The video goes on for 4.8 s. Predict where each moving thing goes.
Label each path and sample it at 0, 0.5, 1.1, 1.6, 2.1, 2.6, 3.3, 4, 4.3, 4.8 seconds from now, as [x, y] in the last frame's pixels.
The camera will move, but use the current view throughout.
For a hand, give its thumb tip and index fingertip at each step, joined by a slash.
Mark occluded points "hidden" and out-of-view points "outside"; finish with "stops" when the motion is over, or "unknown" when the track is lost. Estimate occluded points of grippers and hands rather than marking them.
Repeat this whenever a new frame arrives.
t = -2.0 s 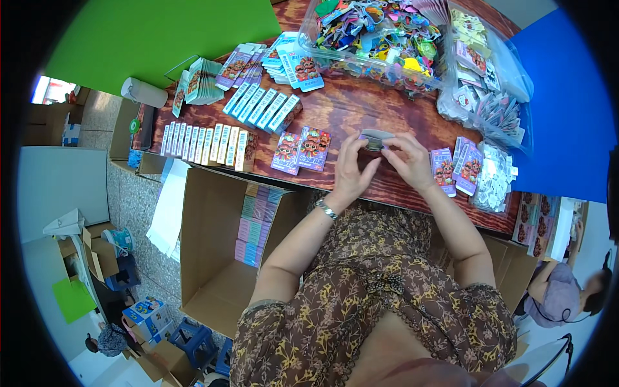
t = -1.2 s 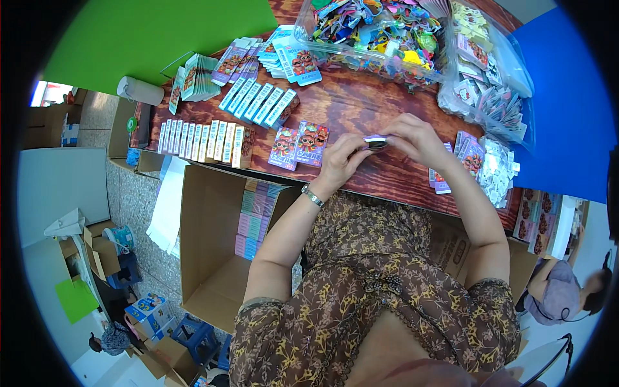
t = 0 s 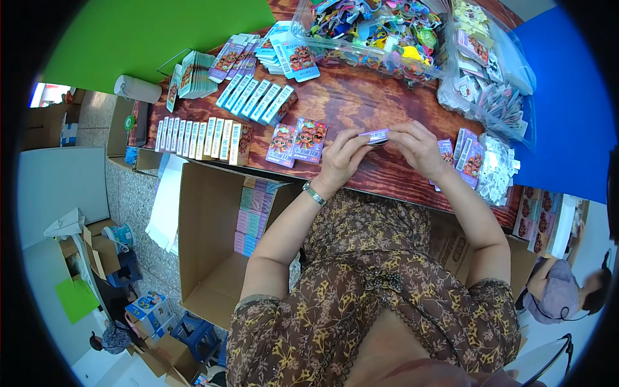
left hand: [369, 148]/[367, 137] [374, 151]/[372, 138] [376, 148]/[373, 132] [378, 148]/[373, 136] [378, 150]/[367, 126] [384, 153]/[370, 119] [381, 154]/[373, 120] [371, 155]/[374, 133] [374, 155]/[371, 124] [379, 153]/[351, 123]
right hand: [395, 143]/[390, 134] [392, 147]/[390, 138] [393, 146]/[388, 140] [389, 151]/[386, 140] [390, 144]/[386, 135] [393, 152]/[388, 142] [390, 155]/[386, 146] [385, 153]/[381, 138] [384, 152]/[377, 138] [377, 149]/[377, 137]

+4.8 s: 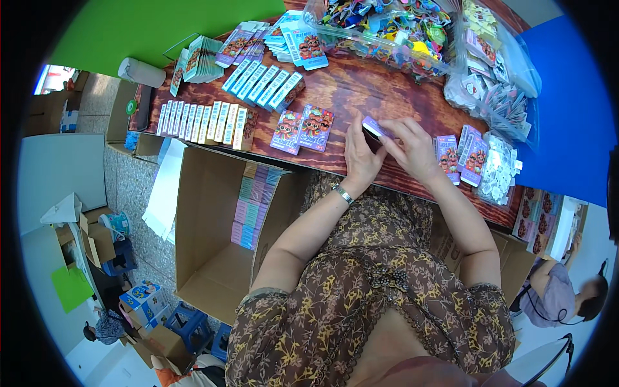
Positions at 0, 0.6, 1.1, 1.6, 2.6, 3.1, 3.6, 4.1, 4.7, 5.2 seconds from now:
purple cartoon carton: [373, 131] [376, 132] [376, 129] [377, 128] [380, 128] [375, 127] [371, 128] [375, 124] [342, 118] [367, 136]
purple cartoon carton: [315, 128] [315, 128] [315, 128] [315, 128] [315, 128] [315, 128] [315, 128] [315, 128] [353, 130] [367, 152]
left hand: [385, 145]/[358, 113] [384, 144]/[359, 114] [388, 143]/[361, 111] [389, 143]/[364, 111] [389, 144]/[373, 113] [387, 144]/[367, 113] [382, 144]/[361, 111] [376, 135]/[374, 110] [347, 120]/[347, 106] [365, 139]/[362, 118]
right hand: [384, 140]/[384, 127] [390, 145]/[385, 135] [398, 141]/[392, 129] [399, 143]/[390, 132] [397, 145]/[391, 134] [381, 131]/[380, 120] [380, 140]/[372, 126] [388, 134]/[378, 118] [430, 163]/[433, 139] [378, 140]/[376, 124]

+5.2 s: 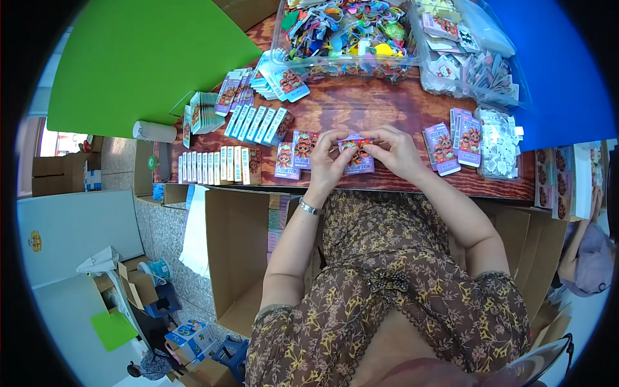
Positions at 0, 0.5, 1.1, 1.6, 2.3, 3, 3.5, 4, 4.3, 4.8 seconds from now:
purple cartoon carton: [354, 146] [327, 149] [295, 153] stops
purple cartoon carton: [441, 148] [442, 146] [411, 130] [391, 141] [402, 137] [399, 149] [401, 155] [391, 147] stops
purple cartoon carton: [360, 162] [342, 143] [320, 144] stops
white printed card packet: hidden hidden hidden [441, 67] [410, 131] [405, 145] [402, 151] hidden hidden hidden
left hand: [356, 150]/[349, 131] [342, 149]/[340, 124] [411, 150]/[387, 109] [393, 155]/[375, 129] [391, 153]/[384, 126] [394, 162]/[391, 136] [396, 167]/[393, 144] [391, 160]/[380, 131] stops
right hand: [367, 148]/[362, 133] [444, 164]/[434, 136] [434, 138]/[425, 116] [449, 70]/[447, 58] [417, 133]/[416, 118] [414, 148]/[412, 129] [401, 154]/[401, 141] [486, 146]/[492, 143] [490, 141]/[494, 141] [507, 132]/[509, 129]

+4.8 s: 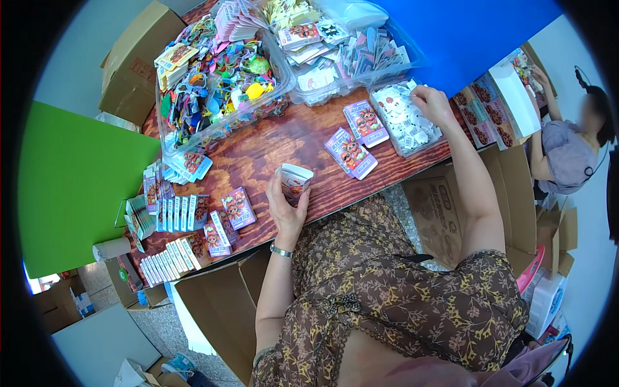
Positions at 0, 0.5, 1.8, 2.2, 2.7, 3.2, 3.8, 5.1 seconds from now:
purple cartoon carton: [295, 181] [297, 179] [292, 177] [292, 175] [287, 172] [276, 175] [279, 175] [258, 166]
green and blue keychain: hidden hidden hidden hidden [242, 65] [263, 167] [270, 169] hidden
left hand: [305, 190]/[279, 172] [307, 190]/[280, 171] [300, 188]/[271, 173] [302, 188]/[273, 174] [297, 186]/[266, 173] [292, 178]/[257, 169] [292, 181]/[257, 172] [281, 168]/[235, 160]
right hand: [413, 98]/[414, 93] [395, 103]/[393, 96] [244, 84]/[239, 77] [240, 78]/[239, 65] [244, 72]/[242, 65] [272, 167]/[263, 158] [277, 161]/[263, 156] [258, 156]/[243, 150]

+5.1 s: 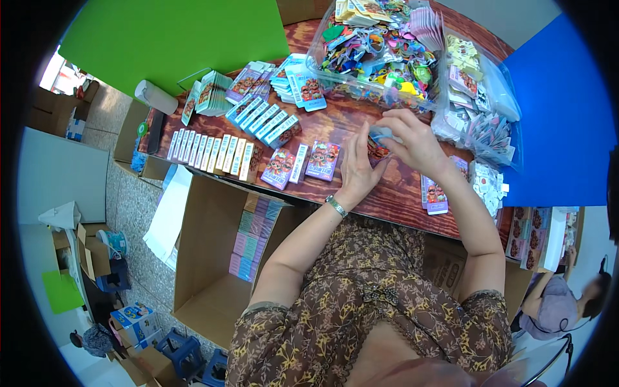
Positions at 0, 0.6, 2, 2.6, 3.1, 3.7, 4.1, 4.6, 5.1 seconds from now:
purple cartoon carton: [379, 143] [380, 161] [381, 171] [387, 173] [388, 174] [388, 173] [325, 162] [319, 163] [319, 163]
purple cartoon carton: [434, 194] [434, 194] [434, 194] [434, 194] [434, 194] [434, 194] [437, 185] [414, 175] [398, 163]
purple cartoon carton: [323, 160] [323, 160] [323, 160] [323, 160] [323, 160] [323, 160] [345, 164] stops
left hand: [386, 158]/[365, 123] [382, 180]/[360, 151] [372, 180]/[367, 167] [375, 181]/[377, 173] [383, 182]/[382, 170] [382, 180]/[383, 171] [336, 151]/[336, 139] [403, 194]/[392, 154] [363, 164]/[380, 153]
right hand: [389, 137]/[385, 122] [380, 176]/[379, 157] [395, 181]/[387, 168] [400, 180]/[394, 170] [402, 184]/[397, 174] [397, 180]/[395, 174] [426, 204]/[419, 178] [415, 198]/[411, 174] [410, 190]/[411, 179]

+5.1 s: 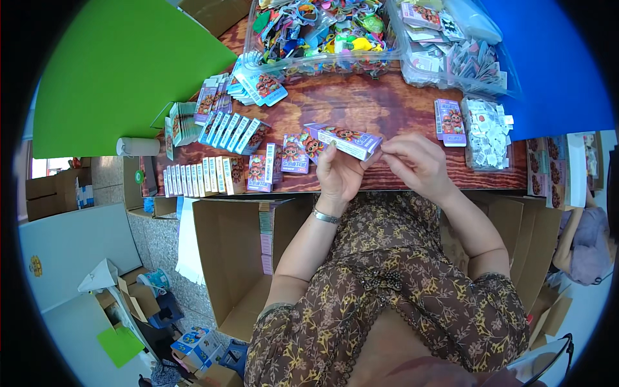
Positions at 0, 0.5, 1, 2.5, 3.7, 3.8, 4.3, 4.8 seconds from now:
purple cartoon carton: [346, 141] [344, 147] [343, 144] [375, 155] [378, 149] [380, 150] [380, 147] [375, 146]
pale card packet: hidden hidden hidden [443, 52] [382, 146] [383, 147] hidden hidden
left hand: [331, 145]/[349, 125] [334, 146]/[347, 131] [344, 147]/[324, 121] [381, 165]/[362, 138] [385, 162]/[364, 134] [385, 163]/[365, 134] [385, 164]/[371, 137] [382, 161]/[361, 136]
right hand: [389, 158]/[385, 146] [380, 164]/[376, 152] [386, 160]/[380, 149] [458, 63]/[452, 49] [383, 142]/[378, 132] [384, 144]/[379, 133] [385, 144]/[380, 125] [385, 145]/[380, 133]

